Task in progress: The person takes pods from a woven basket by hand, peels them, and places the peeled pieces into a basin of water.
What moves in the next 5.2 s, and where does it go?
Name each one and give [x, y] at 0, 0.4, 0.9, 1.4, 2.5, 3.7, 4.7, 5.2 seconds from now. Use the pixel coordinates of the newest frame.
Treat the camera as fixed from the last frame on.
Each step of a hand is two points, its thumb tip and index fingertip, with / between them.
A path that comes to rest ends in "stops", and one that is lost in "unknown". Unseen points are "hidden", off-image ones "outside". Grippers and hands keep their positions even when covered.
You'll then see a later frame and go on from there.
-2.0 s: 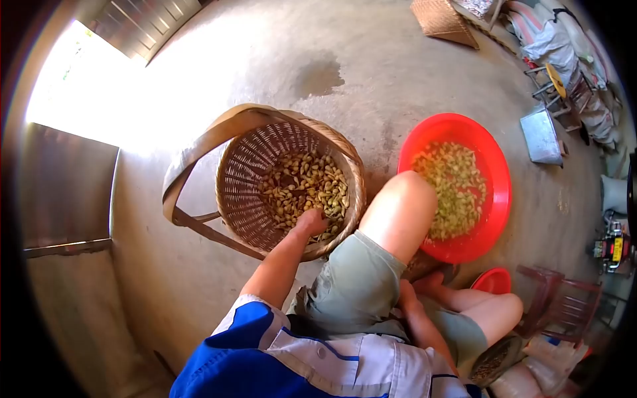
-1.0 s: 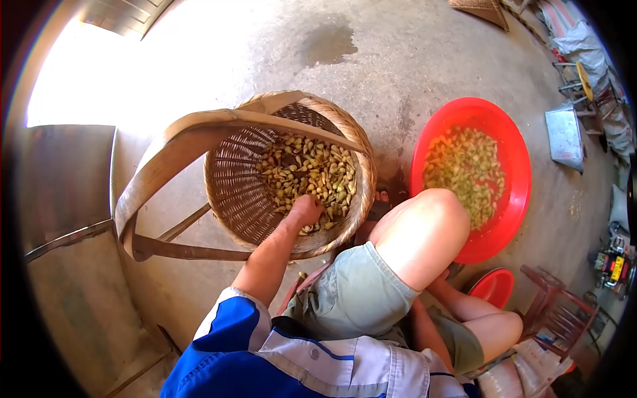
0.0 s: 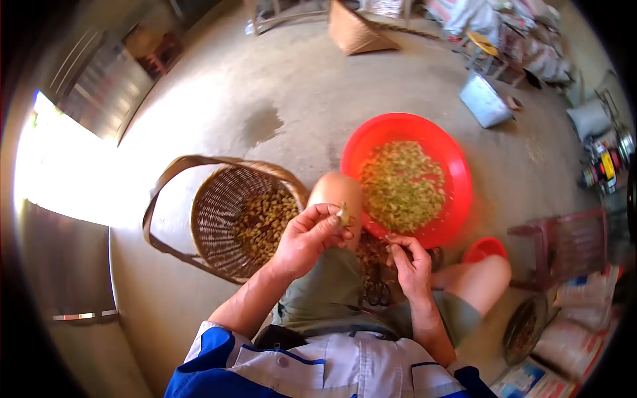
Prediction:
small pale green pod: [343, 215] [408, 254] [403, 253] [392, 239] [400, 256] stops
left hand: [331, 217]/[340, 210] [404, 258]/[401, 251] [395, 260]/[395, 251] [389, 246]/[393, 236] [395, 261]/[398, 252] [393, 256]/[400, 247] [396, 261]/[399, 253] [396, 261]/[399, 252]
right hand: [394, 247]/[392, 242] [414, 256]/[419, 254] [409, 257]/[414, 259] [406, 269]/[411, 271] [408, 261]/[412, 261] [413, 259]/[416, 260] [406, 263]/[405, 260] [407, 261]/[404, 260]

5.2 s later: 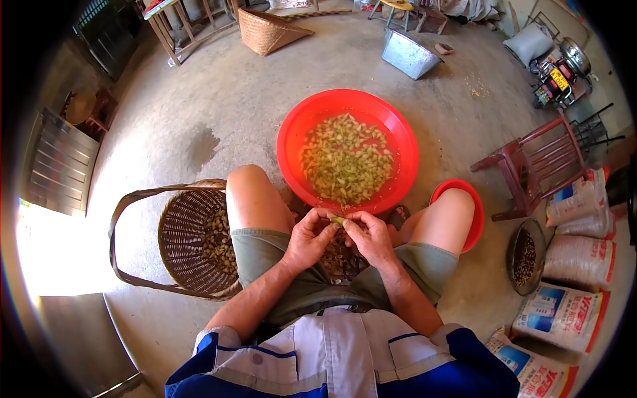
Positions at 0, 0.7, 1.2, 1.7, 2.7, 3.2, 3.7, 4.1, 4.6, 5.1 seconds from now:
small pale green pod: [337, 220] [337, 218] [338, 220] [323, 208] [337, 217] [335, 219] [341, 223] [336, 219] [331, 213] [336, 219]
left hand: [335, 226]/[334, 217] [334, 224]/[333, 216] [334, 225]/[332, 217] [317, 212]/[317, 205] [334, 224]/[334, 216] [335, 225]/[334, 220] [338, 226]/[340, 221] [336, 226]/[337, 219] [325, 215]/[331, 206] [331, 223]/[336, 215]
right hand: [346, 223]/[345, 223] [348, 220]/[345, 221] [345, 219]/[345, 220] [339, 231]/[337, 230] [345, 225]/[349, 221] [345, 226]/[348, 221] [348, 227]/[351, 223] [347, 227]/[350, 223] [356, 221]/[357, 215] [346, 226]/[347, 217]

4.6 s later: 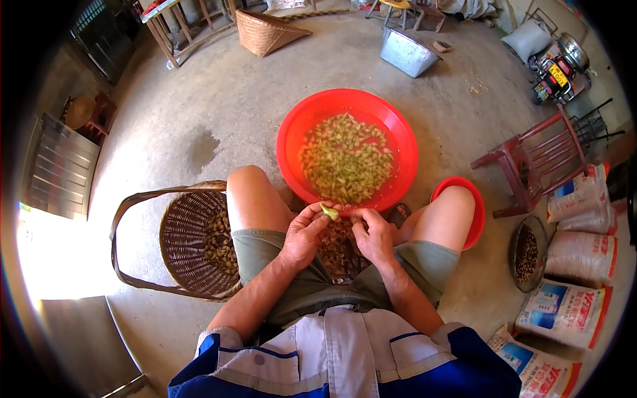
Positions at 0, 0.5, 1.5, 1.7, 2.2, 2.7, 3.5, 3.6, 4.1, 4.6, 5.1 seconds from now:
left hand: [325, 215]/[331, 206] [331, 222]/[336, 214] [326, 214]/[332, 212] [324, 213]/[330, 211] [331, 215]/[334, 206] [340, 212]/[332, 205] [204, 210]/[205, 206] [214, 223]/[214, 222] [226, 231]/[221, 227] [244, 213]/[231, 208] [261, 238]/[260, 231]
right hand: [356, 220]/[357, 214] [346, 225]/[347, 217] [342, 231]/[346, 229] [340, 240]/[344, 232] [340, 253]/[341, 246] [340, 238]/[340, 228] [330, 261]/[328, 257] [329, 263]/[328, 260] [330, 263]/[331, 262] [334, 265]/[335, 263] [324, 258]/[323, 256]

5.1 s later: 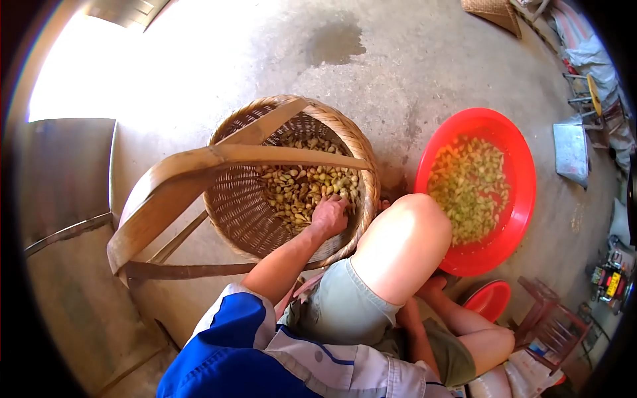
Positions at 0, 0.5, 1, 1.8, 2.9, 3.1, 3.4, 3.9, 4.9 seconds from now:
pod with long pointed tip: hidden hidden hidden hidden [321, 228] [322, 226] [330, 227] [366, 282] [452, 337]
left hand: [343, 216]/[347, 204] [331, 190]/[330, 182] [319, 150]/[318, 141] [339, 226]/[336, 220] [321, 236]/[320, 222] [327, 235]/[326, 220] [332, 232]/[330, 224] [351, 289]/[347, 280] [440, 341]/[449, 334]
right hand: [390, 296]/[390, 290] [390, 295]/[389, 289] [388, 296]/[389, 289] [390, 294]/[391, 288] [390, 293]/[390, 286] [390, 293]/[390, 286] [393, 296]/[393, 290] [424, 323]/[425, 314] [452, 342]/[458, 334]

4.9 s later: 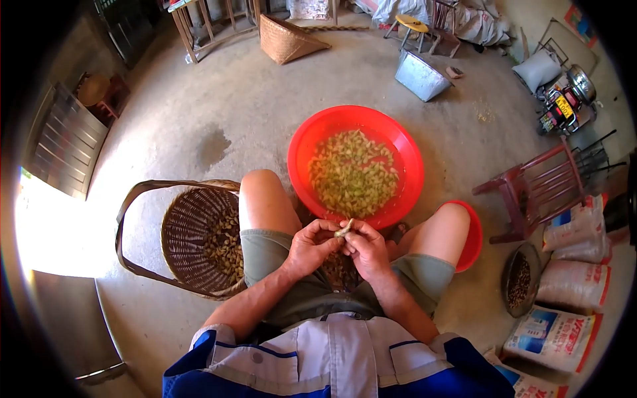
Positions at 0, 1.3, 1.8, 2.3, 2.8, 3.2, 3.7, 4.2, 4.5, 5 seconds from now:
right hand: [348, 233]/[345, 224] [348, 239]/[351, 238] [355, 230]/[357, 226] [350, 238]/[354, 238] [348, 245]/[353, 246] [354, 235]/[355, 229] stops

